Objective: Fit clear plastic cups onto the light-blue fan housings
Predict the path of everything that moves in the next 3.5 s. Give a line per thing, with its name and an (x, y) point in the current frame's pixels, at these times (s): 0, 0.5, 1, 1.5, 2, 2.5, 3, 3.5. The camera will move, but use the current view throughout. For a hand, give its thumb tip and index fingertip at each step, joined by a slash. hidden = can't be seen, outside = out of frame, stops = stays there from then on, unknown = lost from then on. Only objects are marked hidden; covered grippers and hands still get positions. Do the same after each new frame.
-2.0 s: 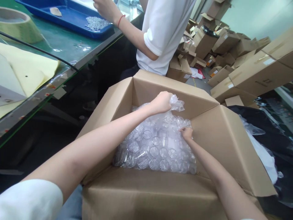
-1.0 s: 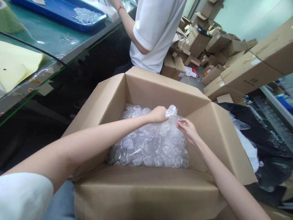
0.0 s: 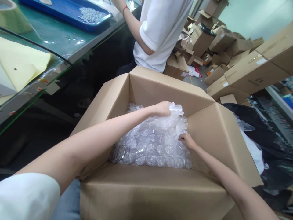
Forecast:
crumpled clear plastic bag: (175, 112) (179, 124) (179, 113) (161, 136) (147, 155) (144, 161) (153, 159) (147, 166)
left hand: (172, 115)/(173, 116) (173, 127)/(172, 126) (169, 116)/(175, 115) unknown
right hand: (176, 137)/(177, 137) (179, 126)/(177, 126) (174, 166)/(166, 154) (175, 164)/(170, 150) (170, 153)/(169, 152) (193, 139)/(192, 139) (177, 151)/(180, 151) (172, 149)/(173, 144)

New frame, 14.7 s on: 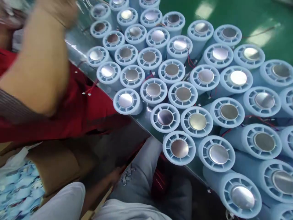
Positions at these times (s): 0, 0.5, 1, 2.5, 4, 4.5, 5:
light-blue fan housing: hidden hidden (267, 186) (267, 186) outside outside outside

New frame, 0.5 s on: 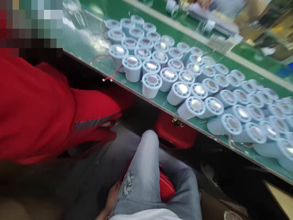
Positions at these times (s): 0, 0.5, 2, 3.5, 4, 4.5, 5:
clear plastic cup: hidden (219, 201) (219, 206) outside outside outside outside
light-blue fan housing: hidden (238, 121) (238, 121) (229, 170) (229, 200) (239, 210) (255, 205)

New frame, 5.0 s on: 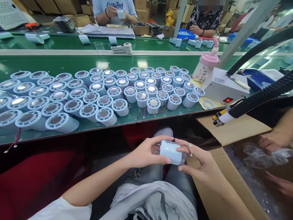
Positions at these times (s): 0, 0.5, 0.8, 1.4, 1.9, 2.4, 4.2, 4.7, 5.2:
clear plastic cup: (174, 153) (176, 158) (177, 160) (178, 161) (179, 162) (178, 158) (145, 62) stops
light-blue fan housing: (171, 152) (174, 157) (175, 159) (176, 160) (177, 161) (177, 158) (145, 61) stops
light-blue fan housing: (153, 105) (153, 105) (153, 105) (153, 105) (153, 105) (153, 105) (153, 104) (156, 140) (161, 152)
left hand: (171, 163)/(174, 140) (173, 177)/(182, 143) (174, 180)/(183, 145) (174, 181)/(185, 146) (175, 178)/(185, 150) (176, 180)/(183, 142) (152, 112)/(158, 112) (159, 124)/(161, 141) (170, 161)/(170, 149)
right hand: (179, 167)/(176, 150) (184, 168)/(183, 151) (188, 165)/(183, 149) (190, 149)/(182, 152) (187, 145)/(187, 180) (187, 169)/(184, 149) unknown

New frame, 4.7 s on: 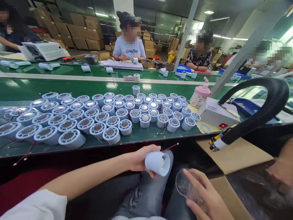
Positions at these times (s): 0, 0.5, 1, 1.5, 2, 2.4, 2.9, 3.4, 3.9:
light-blue fan housing: (158, 163) (162, 176) (170, 178) (170, 184) (171, 187) (171, 186) (202, 156) (204, 150) (191, 173)
clear plastic cup: hidden (177, 182) (174, 179) (174, 186) (174, 189) (174, 189) (202, 159) (204, 153) (191, 175)
left hand: (162, 145)/(162, 163) (171, 186)/(171, 173) (171, 198)/(176, 165) (168, 210)/(179, 170) (166, 213)/(180, 172) (165, 213)/(179, 170) (203, 158)/(205, 145) (203, 153)/(207, 142) (183, 189)/(194, 160)

